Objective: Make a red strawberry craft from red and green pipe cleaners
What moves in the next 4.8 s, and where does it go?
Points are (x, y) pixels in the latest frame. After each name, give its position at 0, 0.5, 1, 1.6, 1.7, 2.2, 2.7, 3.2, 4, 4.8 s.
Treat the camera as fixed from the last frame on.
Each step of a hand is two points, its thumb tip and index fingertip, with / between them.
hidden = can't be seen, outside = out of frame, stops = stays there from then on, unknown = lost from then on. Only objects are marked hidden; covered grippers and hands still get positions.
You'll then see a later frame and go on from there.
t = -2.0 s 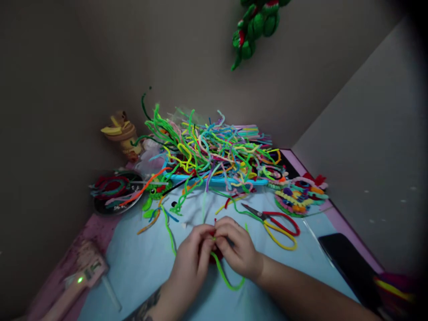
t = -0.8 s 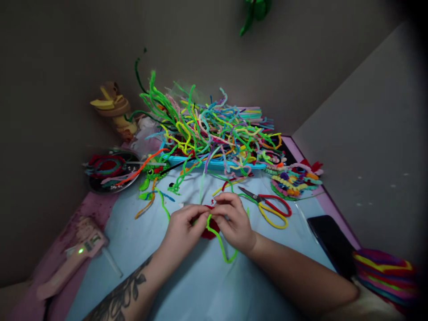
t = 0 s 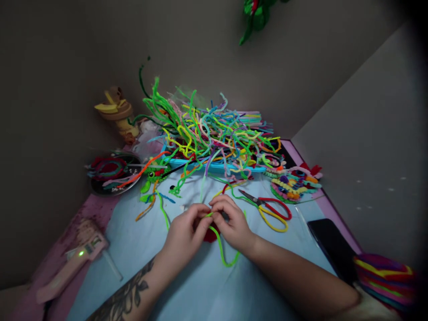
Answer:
lime green pipe cleaner: (210, 218) (211, 219) (214, 220) (210, 216) (208, 215) (211, 219) (213, 220) (211, 220) (216, 228) (211, 217)
left hand: (210, 219)/(211, 213) (210, 217)/(213, 216) (210, 223)/(212, 226) (206, 217)/(206, 222) (204, 216)/(206, 222) (209, 218)/(210, 224) (210, 220)/(211, 224) (207, 219)/(207, 223) (207, 224)/(217, 213) (206, 217)/(210, 211)
right hand: (214, 213)/(212, 216) (217, 213)/(216, 219) (217, 216)/(218, 224) (216, 218)/(212, 220) (216, 220)/(209, 220) (214, 217)/(209, 218) (215, 216)/(211, 219) (212, 216)/(211, 219) (211, 216)/(213, 220) (210, 221)/(206, 217)

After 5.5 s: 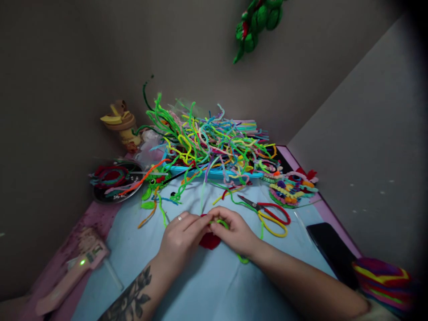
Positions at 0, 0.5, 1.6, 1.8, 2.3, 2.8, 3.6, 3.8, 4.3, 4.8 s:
lime green pipe cleaner: (219, 222) (221, 224) (216, 224) (217, 223) (208, 223) (209, 223) (208, 223) (208, 223) stops
left hand: (206, 227)/(213, 218) (206, 228)/(212, 216) (201, 224)/(205, 230) (202, 223)/(206, 230) (205, 224)/(206, 229) (204, 222)/(207, 227) (205, 223)/(206, 230) (205, 223)/(206, 231) (206, 224)/(208, 227) (203, 221)/(206, 223)

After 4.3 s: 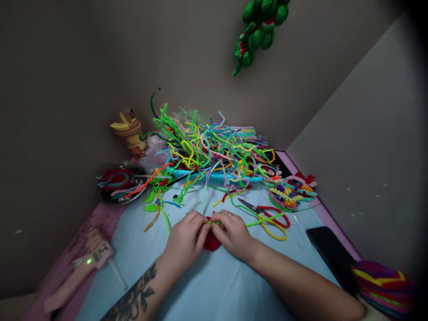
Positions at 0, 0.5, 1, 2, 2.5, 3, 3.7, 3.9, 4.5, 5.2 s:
lime green pipe cleaner: (210, 223) (212, 221) (208, 223) (220, 247) (221, 248) (221, 249) (223, 252) (222, 253) (221, 250) (218, 220)
left hand: (208, 225)/(209, 228) (204, 222)/(207, 224) (205, 226)/(206, 226) (213, 257)/(218, 251) (214, 253)/(217, 249) (215, 252)/(213, 248) (216, 260)/(221, 254) (217, 261)/(220, 256) (218, 259)/(218, 256) (177, 234)/(179, 229)
right hand: (214, 223)/(211, 225) (211, 224)/(208, 223) (212, 226)/(208, 225) (223, 255)/(215, 249) (223, 251)/(217, 249) (223, 256)/(216, 247) (225, 254)/(221, 253) (225, 254)/(221, 254) (225, 253)/(219, 252) (263, 221)/(255, 215)

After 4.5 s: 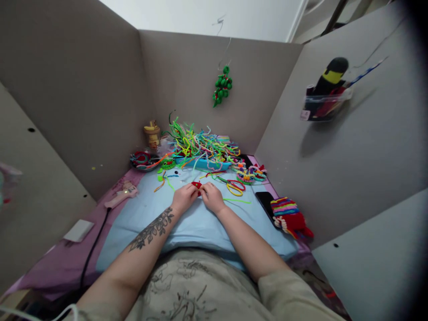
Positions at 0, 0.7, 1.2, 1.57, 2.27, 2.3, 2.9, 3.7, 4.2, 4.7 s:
lime green pipe cleaner: (200, 189) (200, 177) (200, 187) (197, 182) stops
short green pipe cleaner: hidden hidden hidden hidden hidden hidden hidden (221, 175) (239, 175) (236, 174)
left hand: (198, 192)/(198, 193) (177, 179)/(178, 179) (195, 189)/(199, 188) (191, 186)/(195, 184) (195, 188)/(196, 189) (195, 188)/(196, 189) (194, 188)/(196, 190) (194, 188)/(196, 190) (193, 188)/(195, 188) (192, 187)/(194, 187)
right hand: (202, 190)/(199, 191) (226, 180)/(223, 179) (204, 188)/(201, 187) (214, 183)/(210, 183) (224, 184)/(228, 178) (225, 184)/(227, 179) (213, 180)/(214, 176) (221, 176)/(219, 177) (241, 178)/(239, 175) (238, 176)/(236, 175)

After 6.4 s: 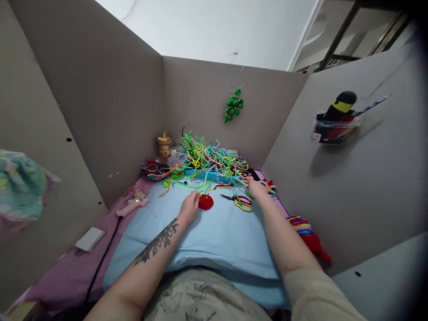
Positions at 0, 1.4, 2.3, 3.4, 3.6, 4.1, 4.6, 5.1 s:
lime green pipe cleaner: (200, 193) (207, 195) (206, 196) (207, 198) stops
left hand: (199, 196)/(201, 197) (203, 198)/(205, 198) (206, 198)/(205, 202) (205, 201)/(208, 200) (205, 202)/(209, 201) (204, 202)/(208, 201) (205, 203)/(210, 201) (206, 205)/(211, 200)

